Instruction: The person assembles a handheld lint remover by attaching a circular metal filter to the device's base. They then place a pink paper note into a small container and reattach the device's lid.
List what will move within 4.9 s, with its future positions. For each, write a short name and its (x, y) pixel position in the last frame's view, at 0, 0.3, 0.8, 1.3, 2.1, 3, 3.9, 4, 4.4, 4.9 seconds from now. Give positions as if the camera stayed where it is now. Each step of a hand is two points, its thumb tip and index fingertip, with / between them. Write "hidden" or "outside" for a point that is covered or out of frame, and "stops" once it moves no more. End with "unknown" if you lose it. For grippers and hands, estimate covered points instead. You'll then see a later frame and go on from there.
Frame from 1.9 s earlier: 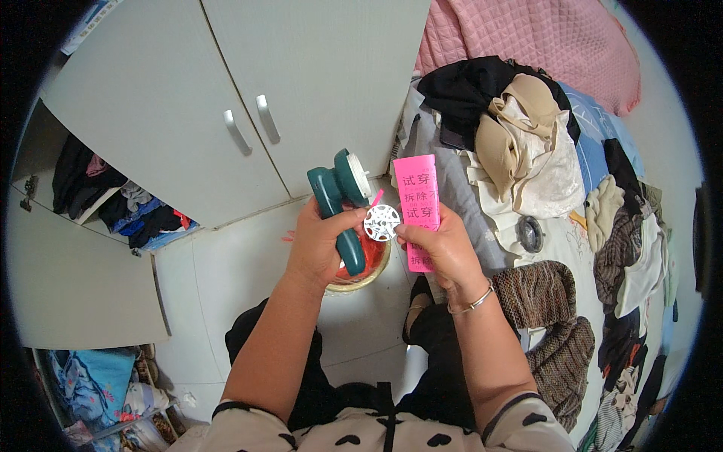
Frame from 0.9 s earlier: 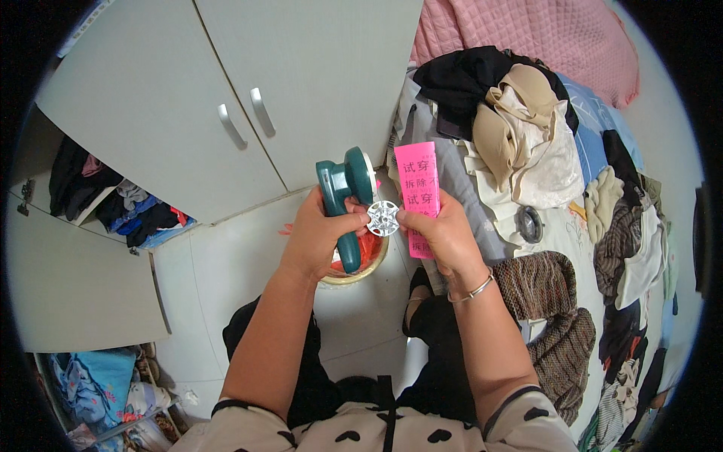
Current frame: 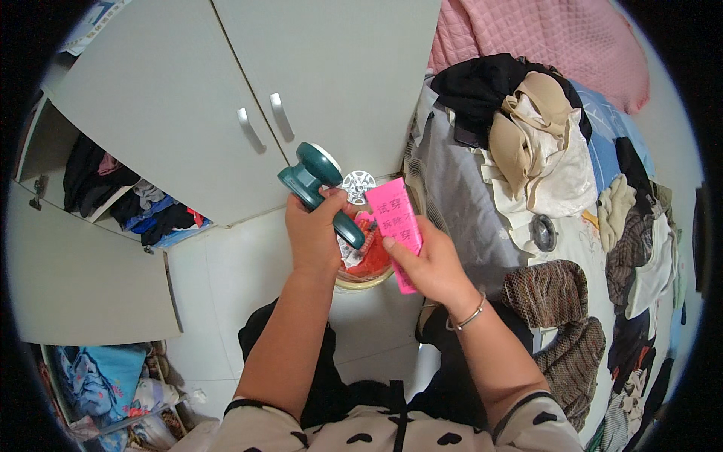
dark green lint remover: (315, 186) (316, 186) (316, 185) (320, 185) (327, 178) (324, 177) (331, 176) (328, 176) (327, 176) (318, 179)

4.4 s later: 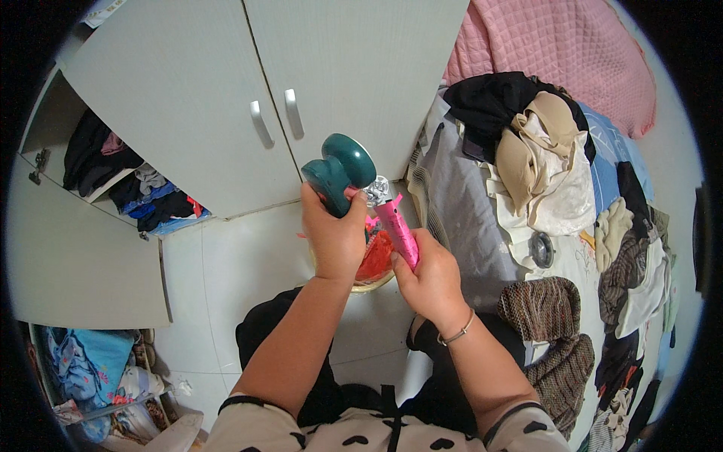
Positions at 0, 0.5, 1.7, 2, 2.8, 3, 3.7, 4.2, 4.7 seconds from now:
right hand: (400, 254)/(410, 240) (400, 257)/(410, 243) (413, 250)/(417, 230) (406, 253)/(414, 234) (386, 253)/(395, 239) (386, 251)/(398, 238) (380, 254)/(400, 231) (387, 246)/(402, 232) (389, 247)/(399, 236)

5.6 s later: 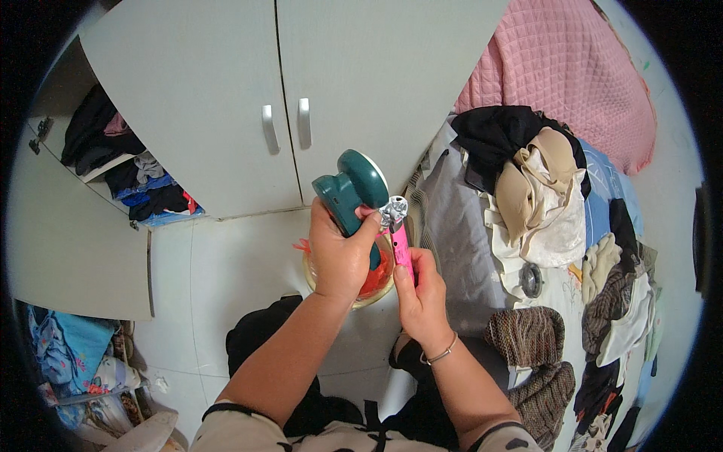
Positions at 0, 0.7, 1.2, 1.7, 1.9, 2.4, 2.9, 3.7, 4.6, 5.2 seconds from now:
dark green lint remover: hidden (345, 196) (330, 200) (366, 224) (369, 225) (364, 206) (410, 225) (390, 217) (429, 239) (377, 215)
round white and metal blade disc: hidden (391, 210) (378, 204) (407, 227) (410, 228) (406, 223) (410, 226) (416, 232) (409, 229) (404, 227)
pink paper tag: (402, 252) (395, 253) (420, 258) (441, 246) (444, 245) (441, 250) (444, 256) stops
right hand: (395, 266)/(403, 257) (390, 269)/(400, 261) (393, 272)/(404, 256) (406, 249)/(417, 228) (407, 249)/(416, 229) (414, 249)/(420, 237) (421, 250)/(421, 244) stops

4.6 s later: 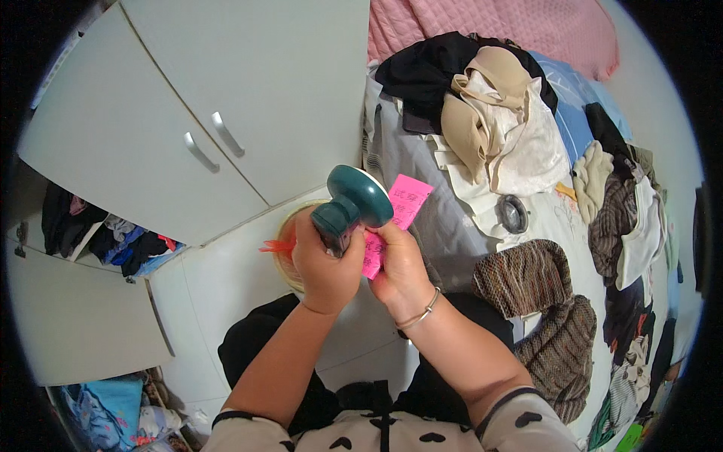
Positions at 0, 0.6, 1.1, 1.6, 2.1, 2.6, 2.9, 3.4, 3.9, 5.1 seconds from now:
dark green lint remover: (349, 208) (290, 202) (299, 205) (297, 204) (349, 229) (457, 199) (460, 183) (463, 180) (492, 185) (492, 185)
round white and metal blade disc: (342, 201) (337, 201) (342, 206) (351, 205) (418, 146) (574, 146) (589, 155) (588, 158) (489, 136) (385, 179)
pink paper tag: (396, 218) (391, 220) (389, 214) (396, 209) (467, 170) (592, 190) (601, 199) (602, 200) (530, 166) (431, 187)
left hand: (360, 225)/(330, 213) (321, 208)/(298, 202) (324, 212)/(305, 204) (320, 209)/(302, 204) (370, 247)/(365, 220) (477, 216)/(477, 190) (482, 192)/(481, 173) (473, 192)/(463, 181) (450, 182)/(444, 175) (375, 204)/(380, 196)
right hand: (368, 219)/(368, 214) (364, 221)/(364, 217) (359, 216)/(364, 211) (365, 211)/(372, 206) (437, 162)/(442, 159) (579, 167)/(578, 167) (592, 175)/(592, 177) (593, 177)/(592, 178) (504, 154)/(509, 151) (399, 197)/(418, 186)

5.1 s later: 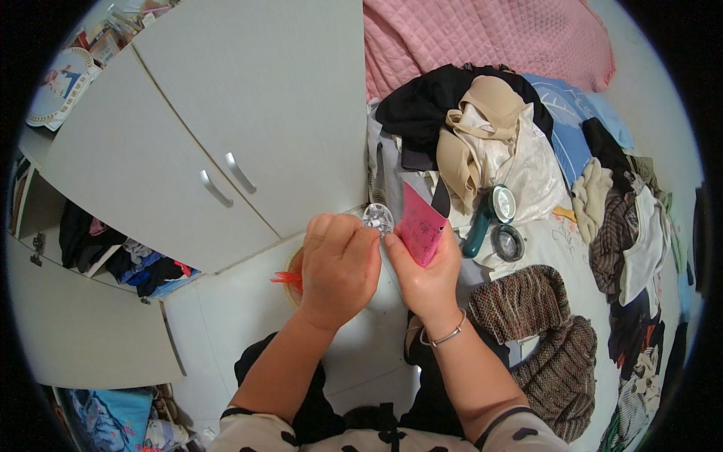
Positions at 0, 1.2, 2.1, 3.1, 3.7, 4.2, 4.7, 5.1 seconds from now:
left hand: (370, 243)/(373, 236) (342, 235)/(349, 236) (365, 242)/(363, 236) (348, 236)/(344, 234) (321, 242)/(317, 243) (334, 245)/(329, 242) (357, 245)/(356, 242) (359, 246)/(357, 243)
right hand: (392, 236)/(409, 225) (401, 228)/(405, 221) (393, 230)/(397, 225) (396, 228)/(401, 223) (397, 229)/(397, 226) (389, 232)/(394, 228) (382, 241)/(393, 228) (379, 245)/(392, 231)

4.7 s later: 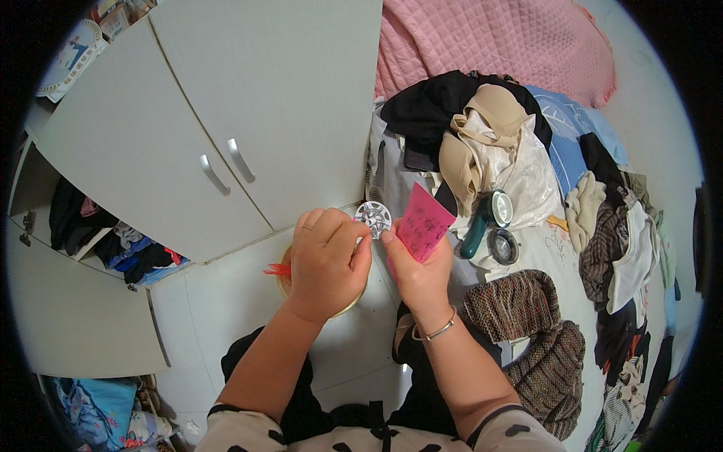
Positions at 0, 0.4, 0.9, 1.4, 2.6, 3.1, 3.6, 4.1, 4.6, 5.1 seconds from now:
round white and metal blade disc: (373, 219) (374, 220) (385, 212) (379, 215) (365, 244) (348, 217) (373, 229) (399, 246) (465, 252) (479, 242)
pink paper tag: (423, 226) (417, 230) (436, 223) (428, 225) (421, 237) (511, 215) (563, 250) (563, 258) stops
round mesh lint remover lid: (503, 245) (503, 245) (503, 245) (503, 245) (503, 245) (503, 245) (503, 245) (502, 246) (546, 252) (555, 269)
left hand: (362, 239)/(363, 235) (364, 240)/(364, 236) (347, 231)/(342, 228) (355, 229)/(358, 232) (346, 259)/(344, 259) (327, 227)/(327, 230) (352, 236)/(350, 239) (383, 252)/(380, 253) (454, 257)/(452, 258) (473, 248)/(469, 240)
right hand: (386, 236)/(397, 224) (383, 240)/(397, 228) (399, 228)/(404, 221) (395, 228)/(398, 223) (384, 256)/(387, 240) (481, 212)/(485, 201) (550, 259)/(572, 252) (512, 251)/(516, 253) (546, 257)/(545, 260) (553, 273)/(552, 274)

